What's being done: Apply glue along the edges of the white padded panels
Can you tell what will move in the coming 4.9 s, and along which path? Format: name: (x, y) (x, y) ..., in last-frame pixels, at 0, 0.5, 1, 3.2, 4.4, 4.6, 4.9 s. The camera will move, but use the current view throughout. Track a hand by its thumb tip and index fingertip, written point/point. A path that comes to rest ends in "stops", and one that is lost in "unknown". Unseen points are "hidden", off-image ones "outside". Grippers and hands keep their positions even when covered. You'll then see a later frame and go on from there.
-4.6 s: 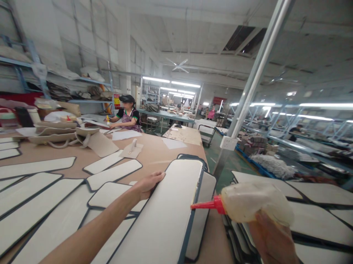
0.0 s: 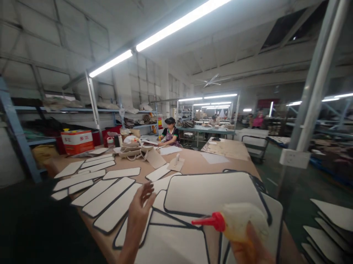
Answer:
glue bottle with red nozzle: (240, 222) (226, 228) (286, 199) hidden (319, 248) (310, 245) (291, 239)
white padded panel with dark border: (214, 196) (194, 203) (180, 218) (168, 223) (180, 221) (184, 225) (189, 229)
left hand: (158, 194)/(153, 184) (200, 185)/(201, 184) (186, 198)/(194, 193) (177, 197)/(187, 192) (183, 199)/(190, 195) (186, 201)/(190, 195) (189, 202)/(193, 197)
right hand: (250, 221)/(241, 209) (241, 230)/(229, 221) (291, 196)/(292, 182) unknown

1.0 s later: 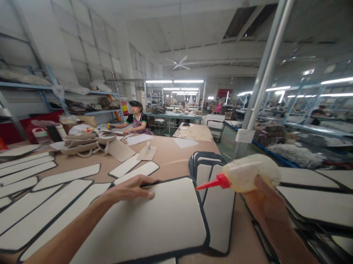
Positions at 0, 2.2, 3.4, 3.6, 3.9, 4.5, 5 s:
glue bottle with red nozzle: (248, 174) hidden (271, 210) (266, 209) (254, 209) (243, 207) (234, 219)
white padded panel with dark border: (149, 221) (131, 236) (149, 223) (154, 225) (161, 226) (158, 230) (154, 236)
left hand: (156, 195)/(165, 186) (144, 198)/(157, 187) (152, 197)/(160, 188) (156, 198)/(161, 187) (160, 197)/(165, 189) (159, 198)/(163, 192) (159, 193)/(161, 190)

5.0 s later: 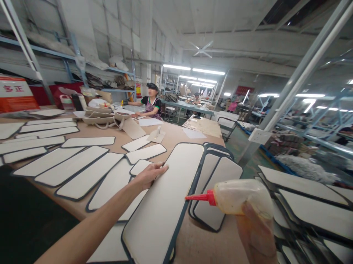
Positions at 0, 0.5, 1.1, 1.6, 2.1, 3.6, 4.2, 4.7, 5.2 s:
glue bottle with red nozzle: (239, 198) (230, 208) (221, 217) (235, 166) (212, 204) hidden (222, 169) (233, 163) (224, 168)
white padded panel with dark border: (164, 198) (165, 192) (165, 181) (174, 188) (172, 184) (170, 187) (173, 188) (169, 188) (166, 187)
left hand: (172, 167)/(172, 166) (169, 162)/(169, 162) (166, 156)/(164, 158) (177, 159)/(176, 157) (171, 164)/(171, 154) (166, 172)/(170, 157) (169, 174)/(176, 159) (165, 172)/(171, 158) (162, 169)/(167, 156)
right hand: (243, 197)/(242, 187) (235, 210)/(239, 191) (228, 225)/(226, 207) (239, 167)/(250, 156) (221, 205)/(226, 188) unknown

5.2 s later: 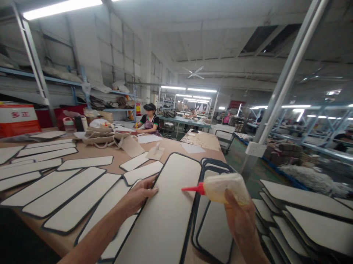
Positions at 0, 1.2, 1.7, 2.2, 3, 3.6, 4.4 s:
glue bottle with red nozzle: (223, 188) (232, 191) outside hidden hidden hidden hidden
white padded panel with dark border: (164, 211) (183, 206) (241, 263) outside outside hidden hidden
left hand: (161, 191)/(166, 176) (171, 198)/(176, 182) unknown
right hand: (225, 195)/(229, 183) (232, 196)/(243, 188) outside unknown

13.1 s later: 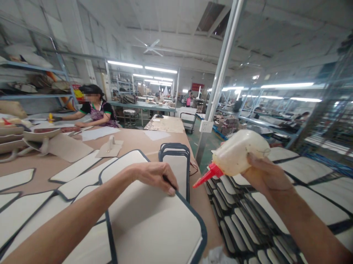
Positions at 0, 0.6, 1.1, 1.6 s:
glue bottle with red nozzle: (238, 153) (246, 153) (238, 165) (238, 165)
white padded panel with dark border: (153, 224) (149, 234) (152, 234) (154, 227)
left hand: (177, 197)/(179, 198) (173, 201)/(174, 203) (178, 205)/(179, 205) (175, 196)/(177, 200)
right hand: (248, 151)/(241, 137) (257, 154)/(244, 135) (252, 165)/(228, 146) (249, 165)/(229, 147)

